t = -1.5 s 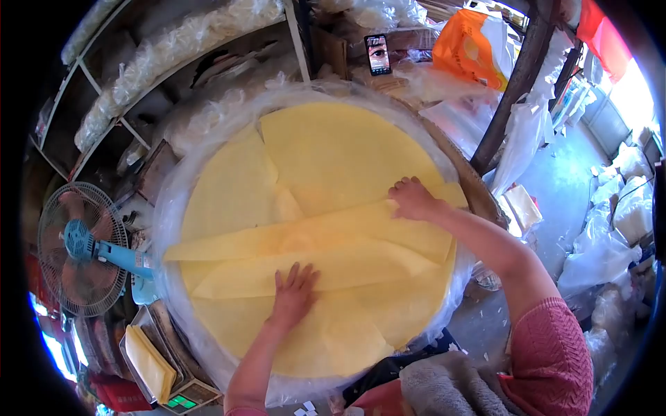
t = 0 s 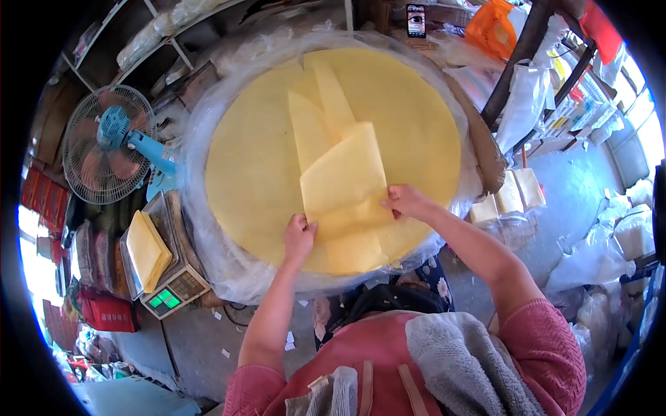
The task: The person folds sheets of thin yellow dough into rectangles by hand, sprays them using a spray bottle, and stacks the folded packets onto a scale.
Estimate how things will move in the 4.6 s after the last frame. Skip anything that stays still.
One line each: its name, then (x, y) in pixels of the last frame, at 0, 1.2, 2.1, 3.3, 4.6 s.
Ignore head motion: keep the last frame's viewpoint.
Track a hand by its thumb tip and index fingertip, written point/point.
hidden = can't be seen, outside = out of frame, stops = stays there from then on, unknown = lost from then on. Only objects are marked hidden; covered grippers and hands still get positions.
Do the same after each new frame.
left hand: (313, 222)/(307, 218) (316, 223)/(305, 213) (321, 233)/(308, 218) (344, 196)/(331, 181) (305, 188)/(306, 171)
right hand: (381, 204)/(383, 203) (371, 187)/(379, 176) (351, 178)/(359, 157) (351, 182)/(351, 161) (374, 145)/(374, 137)

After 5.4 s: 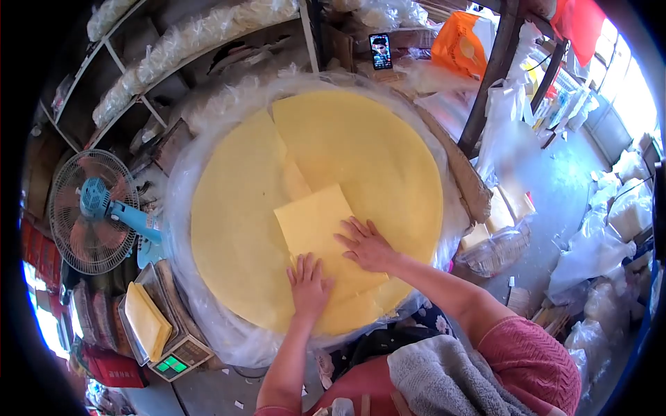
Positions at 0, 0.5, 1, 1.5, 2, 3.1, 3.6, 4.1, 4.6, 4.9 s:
thin yellow dough sheet: (328, 239) (327, 239) (331, 245) (326, 232) (330, 234) (311, 256) (251, 280) (225, 275) (162, 312) (138, 315)
left hand: (333, 282)/(319, 262) (324, 298)/(325, 276) (305, 288)/(304, 274) (299, 253)/(286, 245) (323, 238)/(306, 220) (318, 281)/(311, 268) (268, 323)/(246, 304) (252, 326)/(229, 310) (160, 337)/(138, 332) (128, 331)/(118, 323)
right hand: (347, 253)/(339, 233) (370, 255)/(352, 244) (375, 256)/(369, 246) (356, 221)/(367, 226) (335, 225)/(331, 200) (323, 249)/(329, 242) (267, 288)/(263, 271) (249, 290)/(238, 268) (269, 333)/(248, 322) (356, 293)/(346, 280)

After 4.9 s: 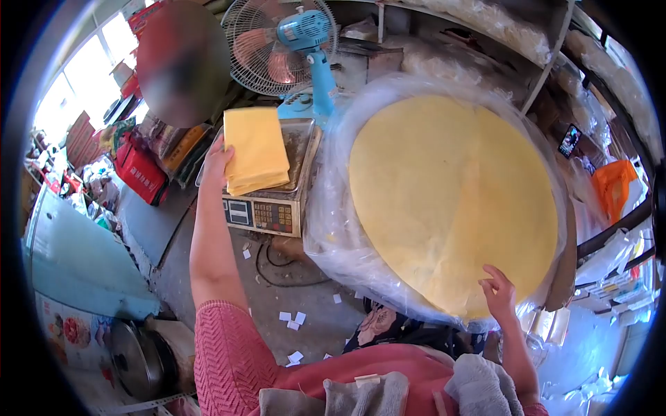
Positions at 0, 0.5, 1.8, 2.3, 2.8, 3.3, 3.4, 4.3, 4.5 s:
thin yellow dough sheet: (411, 187) (411, 187) (444, 200) (463, 202) (474, 226) (461, 223) (461, 222) (468, 211) (470, 212)
left hand: (235, 147)/(226, 133) (284, 159)/(282, 135) (416, 252)/(429, 248) (390, 224)/(400, 217) (419, 256)/(433, 243) (398, 236)/(407, 228) (393, 229)/(400, 222) unknown
right hand: (485, 283)/(486, 268) (466, 293)/(470, 276) (485, 288)/(487, 274) (550, 256)/(549, 252) (568, 262)/(568, 249) (502, 290)/(502, 275) (507, 286)/(507, 276) (512, 250)/(515, 244) (481, 249)/(484, 234)

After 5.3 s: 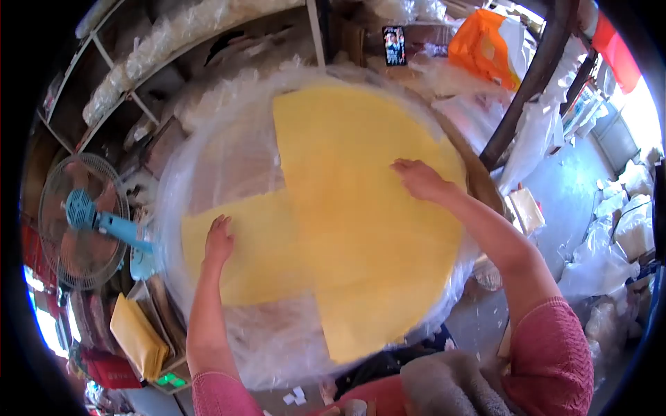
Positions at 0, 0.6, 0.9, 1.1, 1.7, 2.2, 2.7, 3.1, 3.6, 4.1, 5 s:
thin yellow dough sheet: (317, 239) (324, 230) (320, 217) (316, 230) (316, 235) (317, 235) (326, 231) (342, 235) (346, 248) (347, 233) (354, 240)
left hand: (231, 238)/(227, 220) (229, 218)/(223, 207) (212, 205)/(212, 200) (212, 220)/(213, 214) (287, 226)/(277, 202) (296, 231)/(285, 207) (323, 271)/(323, 245) (289, 225)/(291, 207) (332, 322)/(341, 299) (329, 301)/(325, 297) (333, 312)/(318, 290)
right hand: (406, 183)/(397, 170) (421, 168)/(418, 156) (430, 160)/(418, 152) (436, 171)/(413, 161) (434, 198)/(410, 186) (361, 215)/(351, 198) (413, 200)/(411, 183) (412, 277)/(420, 279) (408, 276)/(379, 264) (398, 270)/(396, 263) (398, 259)/(403, 249)

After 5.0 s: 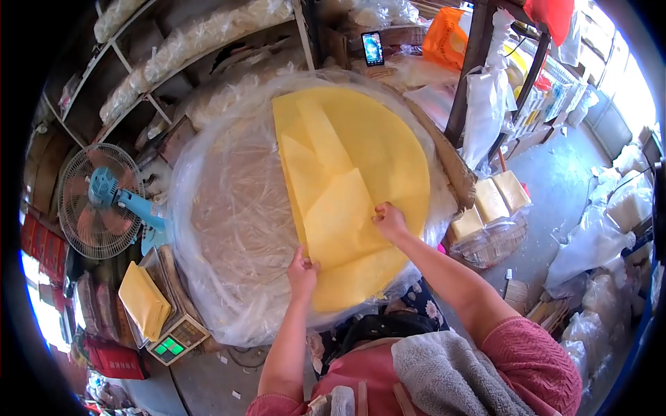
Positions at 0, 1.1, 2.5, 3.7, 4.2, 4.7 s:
thin yellow dough sheet: (335, 203) (327, 209) (326, 195) (325, 187) (333, 205) (333, 210)
left hand: (317, 265)/(305, 246) (319, 271)/(307, 254) (355, 255)/(338, 236) (285, 173)/(285, 173) (291, 204)/(290, 193) (324, 234)/(314, 218)
right hand: (373, 218)/(378, 211) (353, 202)/(364, 204) (353, 237)/(350, 217) (333, 155)/(337, 150) (348, 156)/(347, 152) (360, 211)/(364, 192)

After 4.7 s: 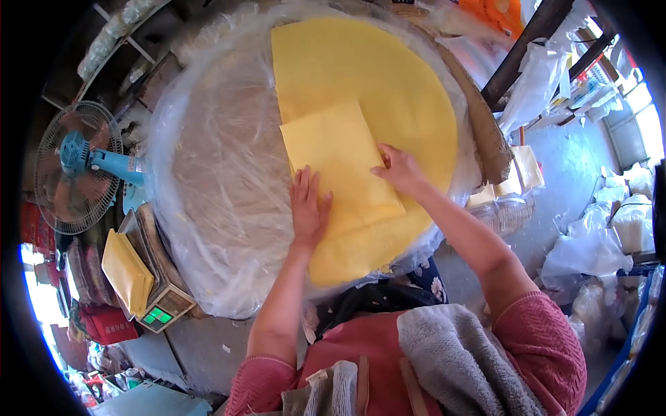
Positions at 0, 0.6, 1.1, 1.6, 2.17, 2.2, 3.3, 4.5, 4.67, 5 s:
thin yellow dough sheet: (341, 166) (340, 166) (345, 179) (338, 154) (342, 153) (344, 152) (285, 183) (109, 276) (110, 273) (119, 266)
left hand: (329, 195)/(317, 175) (346, 233)/(336, 198) (322, 244)/(335, 220) (304, 186)/(298, 191) (335, 161)/(317, 137) unknown
right hand: (374, 171)/(381, 148) (361, 184)/(357, 159) (394, 202)/(378, 190) (376, 154)/(389, 158) (367, 146)/(376, 127) (363, 145)/(368, 120) (303, 184)/(306, 168) (256, 246)/(232, 238) (318, 235)/(303, 224) (387, 231)/(379, 219)

